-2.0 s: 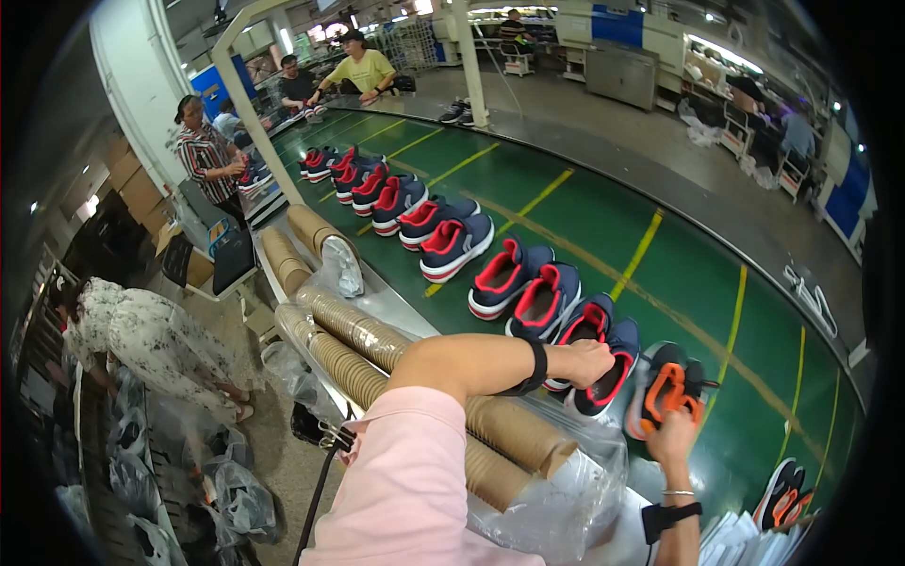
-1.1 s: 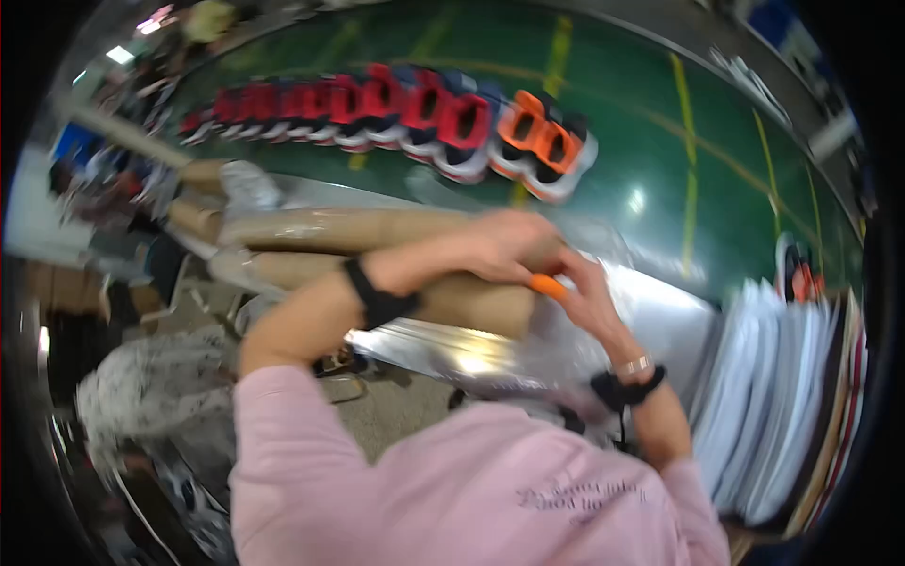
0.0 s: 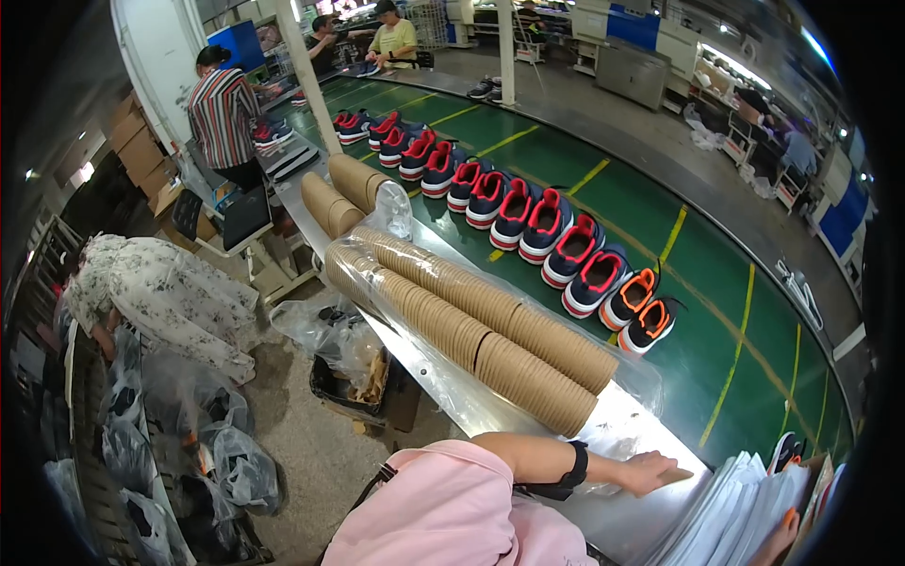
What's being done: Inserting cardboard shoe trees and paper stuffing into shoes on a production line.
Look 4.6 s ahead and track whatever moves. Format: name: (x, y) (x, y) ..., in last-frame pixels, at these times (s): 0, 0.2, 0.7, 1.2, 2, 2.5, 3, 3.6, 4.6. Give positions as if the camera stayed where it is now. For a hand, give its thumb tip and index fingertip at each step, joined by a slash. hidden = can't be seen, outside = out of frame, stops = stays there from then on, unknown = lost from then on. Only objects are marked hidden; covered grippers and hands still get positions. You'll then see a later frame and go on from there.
black and orange sneaker: (629, 299) (629, 299) (629, 299) (629, 299) (642, 302) (657, 326) (672, 356) (687, 380) (703, 376)
white tissue paper sheet: (756, 509) (755, 444) (788, 402) (761, 432) (683, 355) (677, 361) (679, 366) hidden hidden
left hand: (660, 481)/(672, 472) (695, 438)/(705, 420) (685, 532)/(703, 513) (746, 430)/(764, 406) (645, 300)/(653, 274) (660, 311)/(651, 308) (670, 351)/(673, 343) (694, 375)/(699, 367) (586, 434)/(616, 399)
right hand: (780, 415)/(777, 403) (740, 451)/(745, 430) (784, 407)/(816, 405) (761, 402)/(790, 400) (683, 377)/(709, 366) (682, 378)/(703, 370) (682, 377)/(689, 354) (696, 381)/(701, 376) (619, 432)/(620, 431)

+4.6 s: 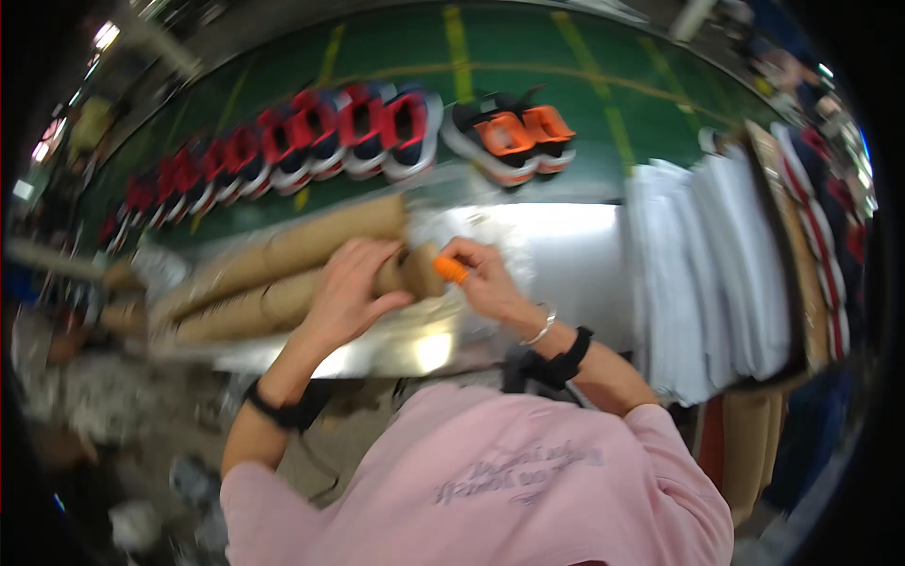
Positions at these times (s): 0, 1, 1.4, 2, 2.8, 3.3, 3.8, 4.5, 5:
black and orange sneaker: (540, 134) (540, 134) (540, 134) (540, 134) (545, 147) (537, 146) (590, 129) stops
plastic bag of stacked cardboard shoe trees: (290, 280) (290, 280) (290, 280) (290, 280) (290, 280) (290, 280) (290, 280) (285, 263) (415, 302)
brown cardboard shoe tree: (421, 272) (600, 188) hidden hidden hidden hidden hidden hidden hidden
white tissue paper sheet: hidden (681, 158) (640, 193) (650, 198) (550, 134) (536, 135) hidden hidden (672, 199)
left hand: (403, 301)/(394, 249) (615, 215)/(607, 197) (599, 323)/(615, 286) (642, 173)/(639, 147) (530, 116)/(523, 111) (537, 107)/(521, 107) (533, 53)/(509, 46) (145, 336)/(133, 339) (229, 233)/(218, 236)
right hand: (438, 268)/(437, 267) (676, 187)/(667, 174) (641, 149)/(654, 100) (648, 142)/(657, 138) (566, 140)/(562, 119) (537, 138)/(546, 124) (539, 124)/(541, 93) (488, 217)/(482, 215) (608, 308)/(616, 308)

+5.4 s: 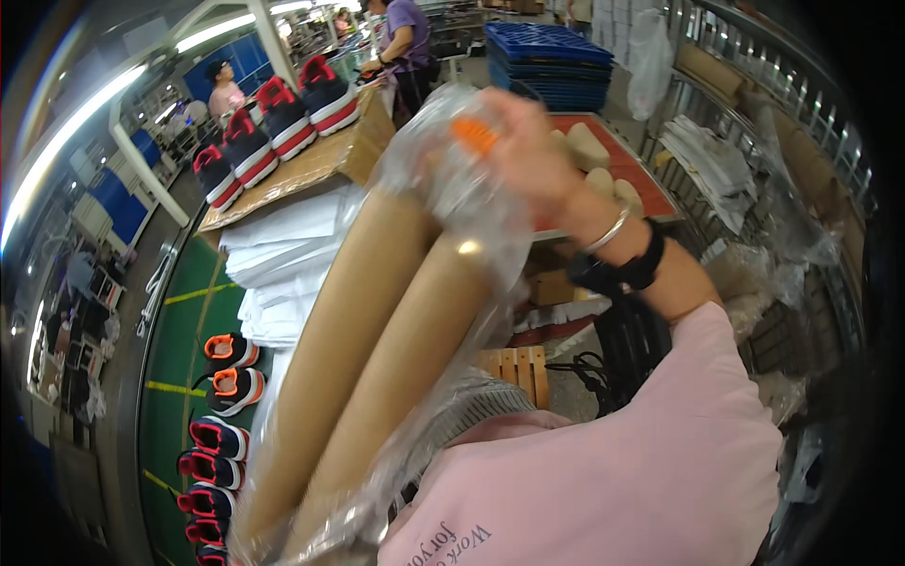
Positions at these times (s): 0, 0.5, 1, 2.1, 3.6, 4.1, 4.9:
plastic bag of stacked cardboard shoe trees: (371, 354) (577, 252) (575, 227) (562, 210) stops
small stack of cardboard shoe trees: (600, 186) (600, 186) (600, 186) (600, 186) (617, 148) (485, 116) (331, 454)
small stack of cardboard shoe trees: (629, 191) (629, 191) (629, 191) (629, 191) (616, 119) (601, 62) (307, 451)
left hand: (230, 560)/(240, 563) (416, 236)/(419, 270) (436, 169)/(435, 195) (503, 124)/(501, 119) (601, 151)/(598, 138) (480, 123)/(496, 120) (299, 519)/(297, 519)
right hand: (459, 133)/(454, 125) (737, 184)/(735, 184) (716, 209)/(716, 203) (662, 128)/(667, 122) (624, 129)/(625, 129) (636, 58)/(606, 44) (296, 420)/(289, 431)

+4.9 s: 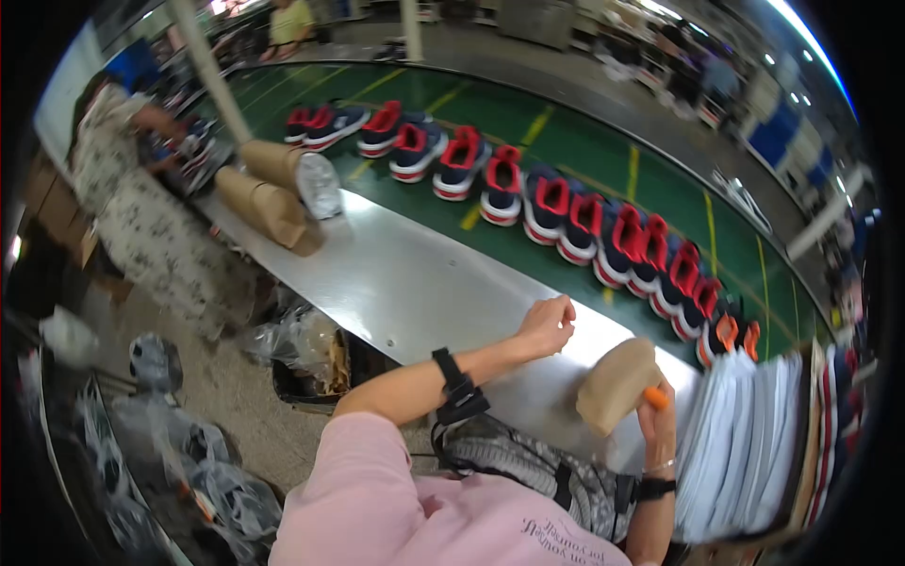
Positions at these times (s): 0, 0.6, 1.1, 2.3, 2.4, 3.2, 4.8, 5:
small stack of cardboard shoe trees: (611, 392) (634, 367) (634, 367) (634, 367) (634, 367) (657, 410) (744, 362) (744, 362)
left hand: (569, 326)/(568, 322) (233, 187)/(225, 186) (262, 183)/(256, 177) unknown
right hand: (659, 380)/(648, 362) (583, 233)/(581, 217) (335, 202)/(355, 178) (699, 529)/(710, 523) (680, 526)/(692, 518) (655, 412)/(649, 407) (787, 421)/(797, 407) (785, 428)/(789, 426)

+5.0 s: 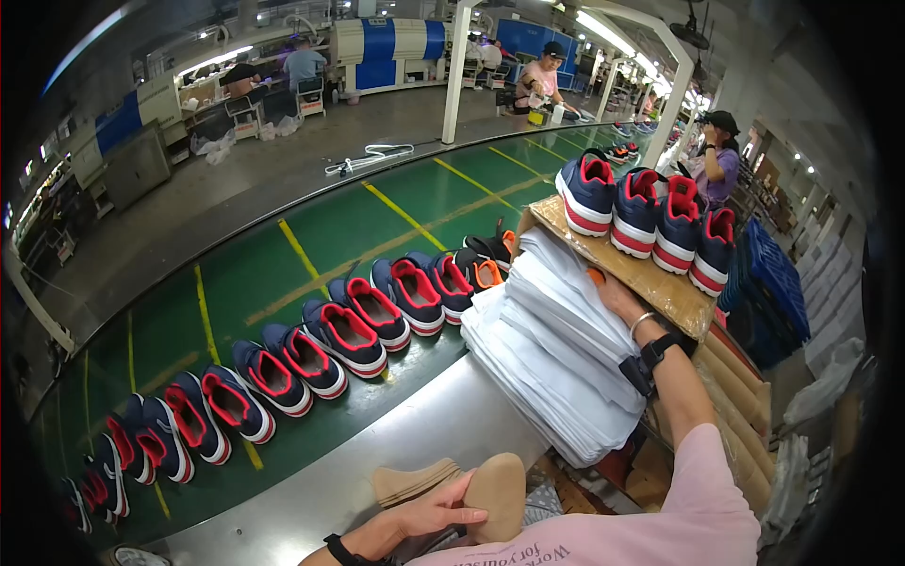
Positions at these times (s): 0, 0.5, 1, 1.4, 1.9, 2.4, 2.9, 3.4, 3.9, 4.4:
small stack of cardboard shoe trees: (413, 481) (413, 481) (413, 481) (413, 481) (413, 481) (413, 481) (413, 481) (413, 481) (396, 464) (376, 503)
brown cardboard shoe tree: (496, 497) (501, 423) (503, 326) hidden hidden hidden hidden hidden hidden hidden
white tissue paper sheet: (566, 269) (428, 326) (461, 322) (472, 362) (427, 282) (363, 296) (298, 310) stops
navy sneaker with red lining: (451, 284) (451, 284) (451, 284) (451, 284) (451, 284) (451, 284) (434, 265) (333, 302) (348, 297) (348, 297)
navy sneaker with red lining: (412, 293) (412, 293) (412, 293) (412, 293) (412, 293) (425, 280) (412, 288) (303, 324) (313, 310) (313, 310)
navy sneaker with red lining: (372, 311) (372, 311) (372, 311) (372, 311) (372, 311) (372, 311) (357, 287) (263, 329) stops
navy sneaker with red lining: (345, 337) (345, 337) (345, 337) (345, 337) (345, 337) (345, 337) (345, 337) (258, 390) (252, 381) (252, 381)
left hand: (489, 512)/(500, 474) (456, 381)/(447, 348) (448, 343)/(457, 327) (476, 359)/(455, 326) (402, 267)/(390, 256) (419, 265)/(414, 262) (414, 323)/(408, 303) (308, 379)/(305, 347) (413, 473)/(383, 436) (406, 451)/(405, 418)
right hand: (586, 275)/(588, 265) (442, 369)/(435, 311) (458, 358)/(541, 294) (438, 321)/(461, 277) (447, 300)/(459, 271) (442, 315)/(430, 290) (442, 289)/(443, 274) (330, 326)/(337, 311) (418, 458)/(425, 464) (479, 405)/(478, 406)

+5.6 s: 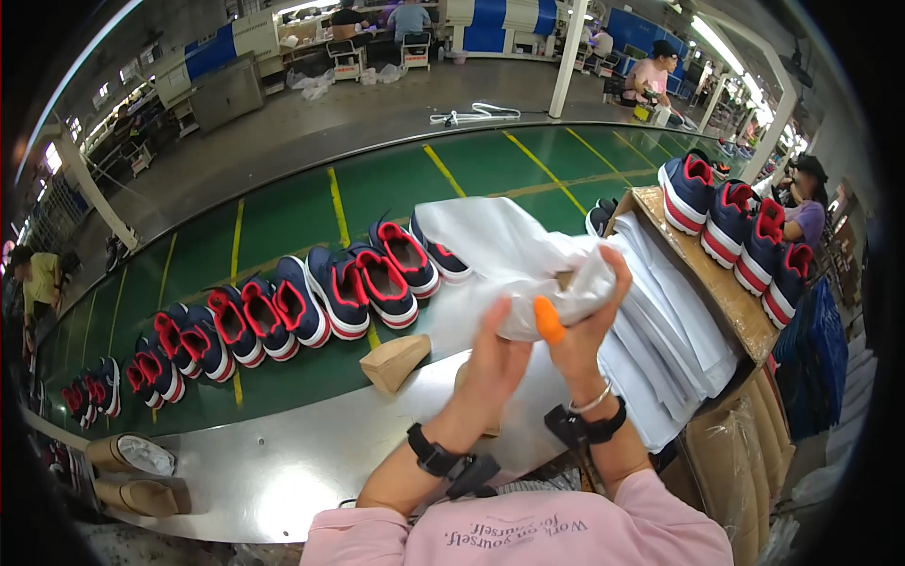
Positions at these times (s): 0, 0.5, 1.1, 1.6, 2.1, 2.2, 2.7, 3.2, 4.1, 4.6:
thin stack of cardboard shoe trees: (394, 362) (394, 362) (394, 362) (394, 362) (410, 334) (444, 325) (498, 407) stops
white tissue paper sheet: (509, 262) (483, 302) (394, 274) stops
brown cardboard shoe tree: hidden hidden hidden hidden hidden hidden (418, 306) (536, 305) hidden hidden
white tissue paper sheet: hidden hidden hidden hidden hidden hidden hidden (618, 246) (542, 287) (513, 217)
navy sneaker with red lining: (344, 291) (344, 291) (406, 300) (386, 283) (385, 273) stops
left hand: (500, 295)/(526, 282) (498, 318)/(486, 299) (389, 262)/(376, 250) (389, 253)/(382, 249) (396, 339)/(397, 332) (431, 339)/(434, 330) (381, 302)/(396, 310) (542, 317)/(533, 306) (521, 313)/(534, 285) (495, 215)/(489, 206)
right hand: (535, 298)/(607, 247) (459, 281)/(475, 238) (405, 280)/(417, 252) (400, 313)/(398, 287) (441, 350)/(454, 321) (426, 351)/(443, 314) (510, 375)/(524, 325) (626, 272)/(620, 265) (526, 301)/(557, 251) (520, 249)/(529, 212)

